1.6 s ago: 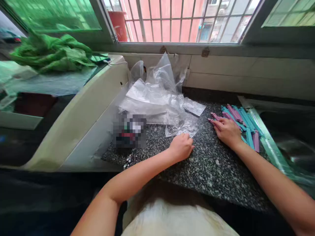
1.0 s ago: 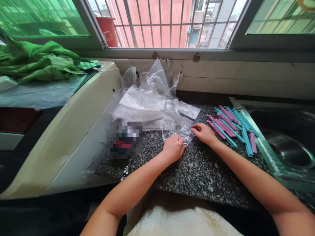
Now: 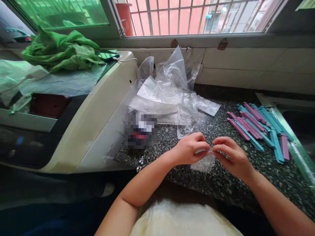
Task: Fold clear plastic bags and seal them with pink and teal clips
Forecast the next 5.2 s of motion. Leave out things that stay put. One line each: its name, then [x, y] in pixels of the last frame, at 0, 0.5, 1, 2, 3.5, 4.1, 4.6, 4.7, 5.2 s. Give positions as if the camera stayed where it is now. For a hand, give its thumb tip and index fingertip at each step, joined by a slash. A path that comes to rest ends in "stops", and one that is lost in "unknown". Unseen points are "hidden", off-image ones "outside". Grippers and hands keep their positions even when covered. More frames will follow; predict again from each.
small clear zip bag: [203, 161] [202, 157] [207, 156] [200, 160] [204, 154] [209, 151] [204, 139] [203, 138] [200, 137]
left hand: [209, 152]/[209, 151] [206, 146]/[203, 148] [206, 147]/[201, 148] [202, 147]/[202, 151] [204, 143]/[201, 146] [206, 150]/[199, 153] [201, 139]/[197, 141] [200, 138]/[196, 140] [198, 133]/[192, 138]
right hand: [214, 151]/[212, 152] [214, 148]/[215, 150] [215, 145]/[215, 148] [211, 148]/[212, 152] [213, 146]/[214, 150] [219, 141]/[219, 145] [238, 128]/[237, 129] [242, 127]/[242, 129] [238, 130]/[242, 131]

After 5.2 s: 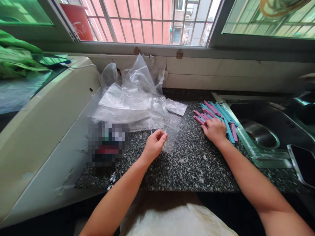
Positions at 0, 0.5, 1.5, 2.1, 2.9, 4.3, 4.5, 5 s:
small clear zip bag: [170, 138] [169, 136] [170, 140] [171, 141] [172, 144] [172, 144] [172, 144] [166, 140]
pink sealing clip: [201, 122] [198, 124] [176, 135] [176, 136] [174, 137] [174, 138] [175, 137] [184, 134]
left hand: [168, 135]/[164, 140] [167, 134]/[168, 134] [167, 135]/[169, 133] [171, 136]/[171, 140] [171, 136]/[168, 143] [170, 133]/[168, 142] [171, 133]/[166, 142] [163, 128]/[160, 139]
right hand: [203, 125]/[206, 125] [198, 127]/[201, 127] [187, 137]/[186, 145] [186, 140]/[187, 148] [185, 142]/[183, 139] [185, 142]/[183, 141] [185, 141]/[183, 140] [190, 136]/[191, 132]

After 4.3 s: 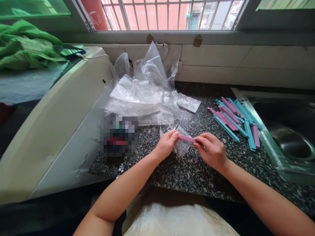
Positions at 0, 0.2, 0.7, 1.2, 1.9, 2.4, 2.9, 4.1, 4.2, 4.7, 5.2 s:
small clear zip bag: [182, 143] [182, 143] [176, 138] [175, 137] [178, 135] [182, 142] [181, 142] [184, 142] [185, 142] [186, 143] [187, 143]
pink sealing clip: [187, 138] [188, 138] [198, 136] [204, 135] [210, 129] [198, 136] [196, 136] [184, 134] [185, 134] [185, 137] [186, 138]
left hand: [181, 131]/[178, 140] [181, 131]/[176, 140] [173, 125]/[169, 136] [171, 125]/[169, 135] [175, 127]/[174, 131] [182, 131]/[180, 138] [180, 131]/[176, 136] [182, 135]/[182, 136] [182, 135]/[182, 137] [184, 137]/[181, 142] [186, 139]/[183, 142]
right hand: [196, 142]/[194, 140] [196, 141]/[194, 140] [203, 136]/[204, 132] [200, 137]/[200, 135] [206, 130]/[206, 130] [197, 138]/[196, 137] [195, 140]/[195, 137] [200, 140]/[199, 136] [200, 140]/[200, 137] [200, 142]/[199, 137] [199, 139]/[199, 138]

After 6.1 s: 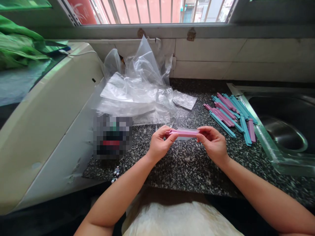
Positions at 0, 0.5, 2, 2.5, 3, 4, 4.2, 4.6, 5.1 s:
small clear zip bag: [185, 136] [182, 139] [187, 132] [204, 96] [206, 87] [204, 88] stops
pink sealing clip: [184, 133] [183, 133] [188, 124] [207, 90] [212, 85] stops
medium clear plastic bag: [185, 100] [185, 100] [185, 100] [185, 100] [185, 100] [192, 98] [200, 96] [206, 104] [236, 102]
left hand: [178, 133]/[177, 135] [178, 133]/[176, 136] [187, 137]/[181, 142] [199, 95]/[199, 94] [205, 89]/[200, 88] [183, 96]/[187, 89] [190, 98]/[194, 86] [192, 104]/[191, 105] [188, 107]/[190, 99]
right hand: [196, 134]/[197, 132] [192, 137]/[194, 136] [199, 129]/[199, 130] [215, 94]/[215, 94] [212, 89]/[217, 90] [199, 95]/[198, 96] [209, 89]/[208, 92] [213, 94]/[210, 97] [249, 96]/[242, 100]

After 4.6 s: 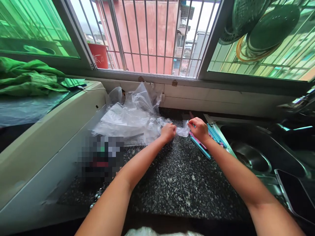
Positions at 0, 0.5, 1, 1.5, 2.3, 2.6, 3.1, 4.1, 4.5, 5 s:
medium clear plastic bag: [183, 130] [196, 129] [186, 154] [160, 180] [164, 179] [167, 181] [172, 181] [168, 177] [171, 184] [163, 170]
left hand: [175, 129]/[175, 129] [171, 131]/[174, 125] [176, 150]/[177, 150] [155, 194]/[154, 194] [145, 191]/[148, 189] [160, 190]/[156, 168] [177, 163]/[170, 165] [143, 159]/[139, 162] [160, 160]/[159, 153] [162, 147]/[158, 147]
right hand: [189, 123]/[188, 125] [207, 126]/[205, 128] [195, 170]/[189, 172] [179, 193]/[179, 192] [176, 161]/[182, 167] [177, 160]/[183, 166] [182, 161]/[183, 162] [193, 160]/[196, 164] [176, 153]/[179, 155] [179, 159]/[182, 158]

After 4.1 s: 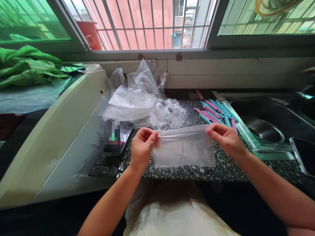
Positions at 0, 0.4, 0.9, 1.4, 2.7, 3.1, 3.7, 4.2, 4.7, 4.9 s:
medium clear plastic bag: [184, 147] [185, 155] [175, 145] [177, 140] [179, 151] [178, 151] stops
left hand: [157, 134]/[153, 137] [173, 136]/[171, 130] [173, 124]/[169, 125] [167, 125]/[164, 125] [161, 138]/[161, 141] [159, 137]/[161, 135] [164, 140]/[164, 136] [171, 139]/[172, 136] [170, 140]/[171, 141] [169, 138]/[170, 141]
right hand: [207, 132]/[209, 136] [187, 128]/[190, 130] [190, 135]/[192, 135] [185, 137]/[187, 137] [192, 140]/[190, 143] [199, 141]/[192, 142] [190, 141]/[192, 143] [189, 141]/[191, 144] [185, 141]/[185, 138] [183, 142]/[185, 145]

